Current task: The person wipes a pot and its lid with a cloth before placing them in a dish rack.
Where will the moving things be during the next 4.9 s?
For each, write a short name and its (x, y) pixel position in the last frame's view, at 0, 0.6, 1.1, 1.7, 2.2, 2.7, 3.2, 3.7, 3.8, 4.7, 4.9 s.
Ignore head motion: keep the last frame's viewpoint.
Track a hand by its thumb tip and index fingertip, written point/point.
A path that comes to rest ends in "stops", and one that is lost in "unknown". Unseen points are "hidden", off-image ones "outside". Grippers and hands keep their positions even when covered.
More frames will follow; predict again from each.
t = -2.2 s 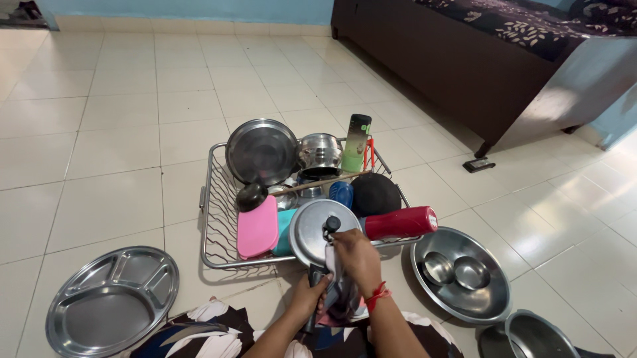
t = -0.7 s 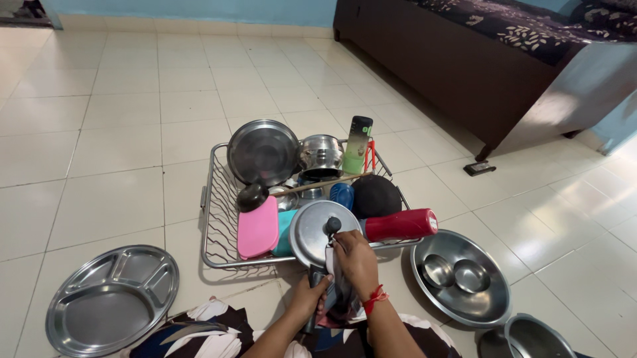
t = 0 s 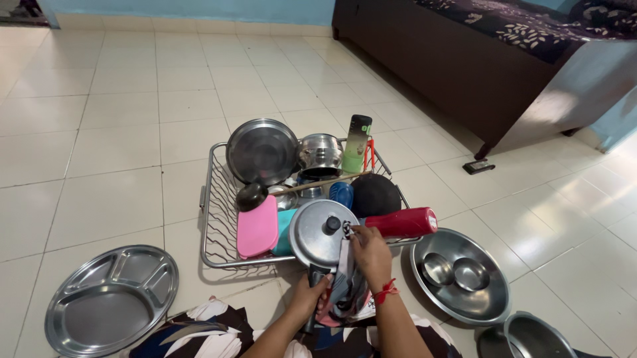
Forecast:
pressure cooker lid with black handle: (323, 234) (324, 234) (325, 234) (324, 234) (325, 235) (324, 234) (325, 234) (326, 233) (326, 232) (341, 236) (340, 231)
patterned wiping cloth: (345, 288) (342, 293) (339, 295) (345, 290) (339, 297) (344, 289) (344, 291) (337, 299) (337, 297) (349, 293) (348, 294)
left hand: (330, 277)/(324, 287) (330, 277)/(323, 284) (330, 277)/(322, 284) (330, 277)/(324, 286) (328, 279)/(322, 284) (330, 276)/(322, 284) (331, 277)/(323, 284) (327, 277)/(322, 280) (329, 276)/(321, 281) (332, 282)/(310, 266) (331, 281)/(310, 264)
right hand: (352, 236)/(353, 229) (336, 243)/(334, 237) (333, 243)/(332, 236) (350, 237)/(350, 230) (327, 249)/(323, 240) (344, 239)/(342, 231) (338, 246)/(334, 238) (327, 248)/(324, 240) (330, 247)/(327, 239) (362, 230)/(357, 216) (349, 242)/(335, 227)

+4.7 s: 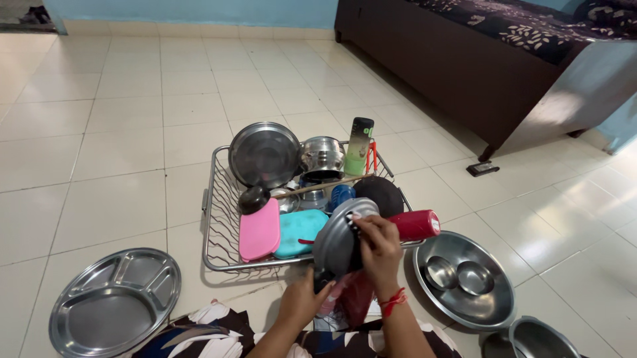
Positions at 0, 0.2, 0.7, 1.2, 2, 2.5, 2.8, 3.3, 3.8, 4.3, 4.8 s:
pressure cooker lid with black handle: (342, 239) (342, 234) (345, 244) (344, 240) (344, 243) (235, 177) (34, 189) (144, 209) (173, 215) (182, 215) (169, 232)
patterned wiping cloth: (350, 296) (349, 297) (354, 299) (353, 298) (355, 299) (340, 293) (329, 296) (322, 293) (324, 286) (321, 287) (317, 289)
left hand: (333, 284)/(311, 268) (332, 283)/(311, 266) (335, 290)/(313, 272) (335, 288)/(312, 271) (335, 288)/(315, 274) (264, 234)/(254, 232) (128, 241)/(91, 216) (164, 255)/(160, 231) (181, 256)/(186, 235) (189, 255)/(191, 238) (178, 268)/(180, 262)
right hand: (364, 233)/(359, 218) (350, 244)/(336, 230) (376, 229)/(369, 216) (367, 229)/(363, 214) (366, 230)/(365, 215) (358, 234)/(359, 224) (330, 243)/(327, 234) (321, 249)/(316, 239) (328, 238)/(325, 226) (321, 243)/(317, 231) (308, 247)/(303, 235)

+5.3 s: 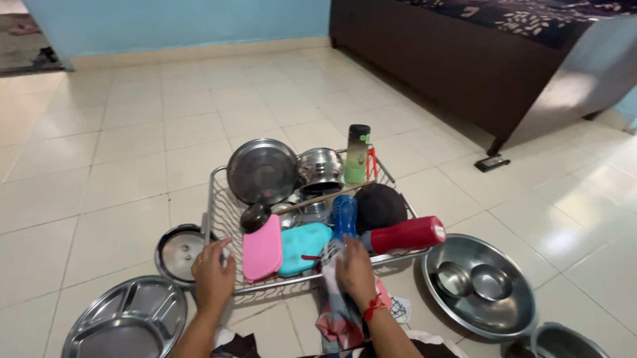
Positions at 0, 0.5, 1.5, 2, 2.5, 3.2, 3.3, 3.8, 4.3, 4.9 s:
patterned wiping cloth: (340, 310) (315, 326) (330, 325) (368, 305) (381, 326) (374, 317) (375, 318) (352, 331) (351, 301) (355, 308)
round steel pot: (320, 169) (320, 169) (292, 238) (330, 239) (363, 240) (374, 255) (375, 256) (375, 251) (376, 246) (374, 253)
left hand: (232, 254)/(229, 240) (286, 210)/(284, 204) (248, 251)/(255, 244) (308, 252)/(303, 250) (331, 261)/(331, 256) (369, 313)/(354, 290) (371, 311)/(352, 292) (363, 282)/(359, 273) (355, 271)/(346, 278) (347, 267)/(343, 273)
right hand: (343, 255)/(347, 232) (300, 282)/(294, 283) (318, 278)/(319, 277) (386, 254)/(384, 250) (332, 299)/(330, 278) (390, 262)/(383, 238) (390, 263)/(383, 239) (364, 279)/(372, 256) (357, 277)/(363, 250) (396, 273)/(391, 249)

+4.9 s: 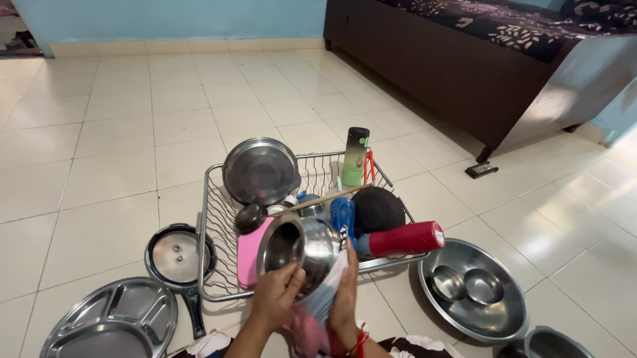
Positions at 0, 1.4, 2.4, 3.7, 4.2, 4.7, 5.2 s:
patterned wiping cloth: (318, 308) (305, 292) (314, 267) (343, 311) (311, 335) (319, 331) (298, 348)
round steel pot: (301, 255) (287, 273) (283, 265) (294, 262) stops
left hand: (303, 270)/(302, 276) (274, 258)/(293, 250) (305, 267)/(292, 248) (302, 267)/(303, 262) (315, 279)/(314, 282) (324, 311)/(309, 297) (289, 281)/(291, 251)
right hand: (352, 267)/(346, 244) (299, 302)/(307, 270) (290, 312)/(306, 272) (286, 316)/(303, 271) (304, 299)/(317, 252) (315, 299)/(325, 247) (292, 313)/(295, 276)

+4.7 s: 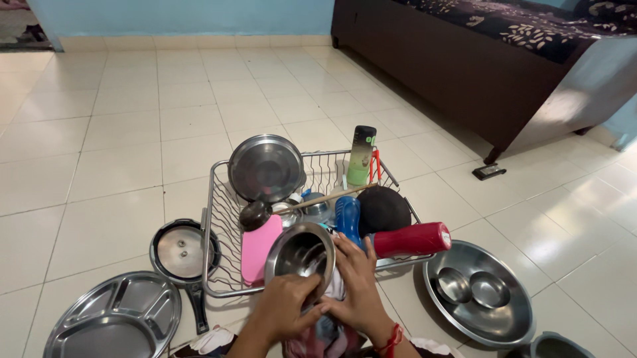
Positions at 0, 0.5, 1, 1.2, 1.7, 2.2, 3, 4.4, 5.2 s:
patterned wiping cloth: (323, 328) (301, 345) (329, 316) (327, 313) (309, 318) (312, 321) stops
round steel pot: (304, 262) (299, 262) (300, 260) (300, 259) (301, 253) (301, 257) (299, 253) (298, 256) (288, 248)
left hand: (329, 309)/(313, 294) (294, 277)/(296, 248) (321, 289)/(317, 288) (315, 280)/(313, 284) (275, 249)/(289, 247) (262, 247)/(281, 243) (252, 247)/(276, 238) (254, 249)/(275, 243) (242, 246)/(267, 238)
right hand: (319, 297)/(330, 244) (295, 310)/(299, 273) (344, 265)/(340, 237) (357, 256)/(346, 233) (343, 269)/(328, 252) (348, 261)/(347, 234) (353, 260)/(353, 232) (350, 260)/(344, 235) (337, 265)/(334, 241)

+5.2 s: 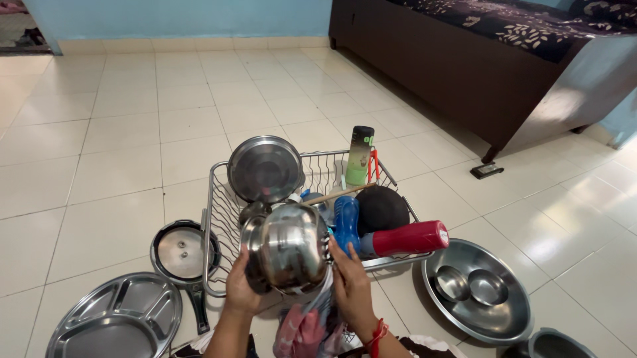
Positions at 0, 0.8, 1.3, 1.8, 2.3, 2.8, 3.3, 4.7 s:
patterned wiping cloth: (311, 323) (310, 323) (315, 330) (322, 339) (309, 329) (317, 338) (313, 330) (323, 341)
round steel pot: (287, 249) (288, 250) (317, 270) (321, 275) (307, 257) (322, 272) (309, 259) (330, 281)
left hand: (242, 247)/(266, 238) (244, 247)/(268, 240) (286, 262)/(308, 273) (277, 264)/(303, 265) (275, 258)/(294, 258) (284, 266)/(305, 261) (275, 257)/(295, 258) (297, 269)/(313, 270)
right hand: (336, 264)/(333, 241) (337, 267)/(334, 242) (355, 272)/(347, 242) (365, 253)/(339, 248) (348, 277)/(350, 242) (371, 257)/(357, 228) (347, 277)/(352, 237) (378, 255)/(360, 229)

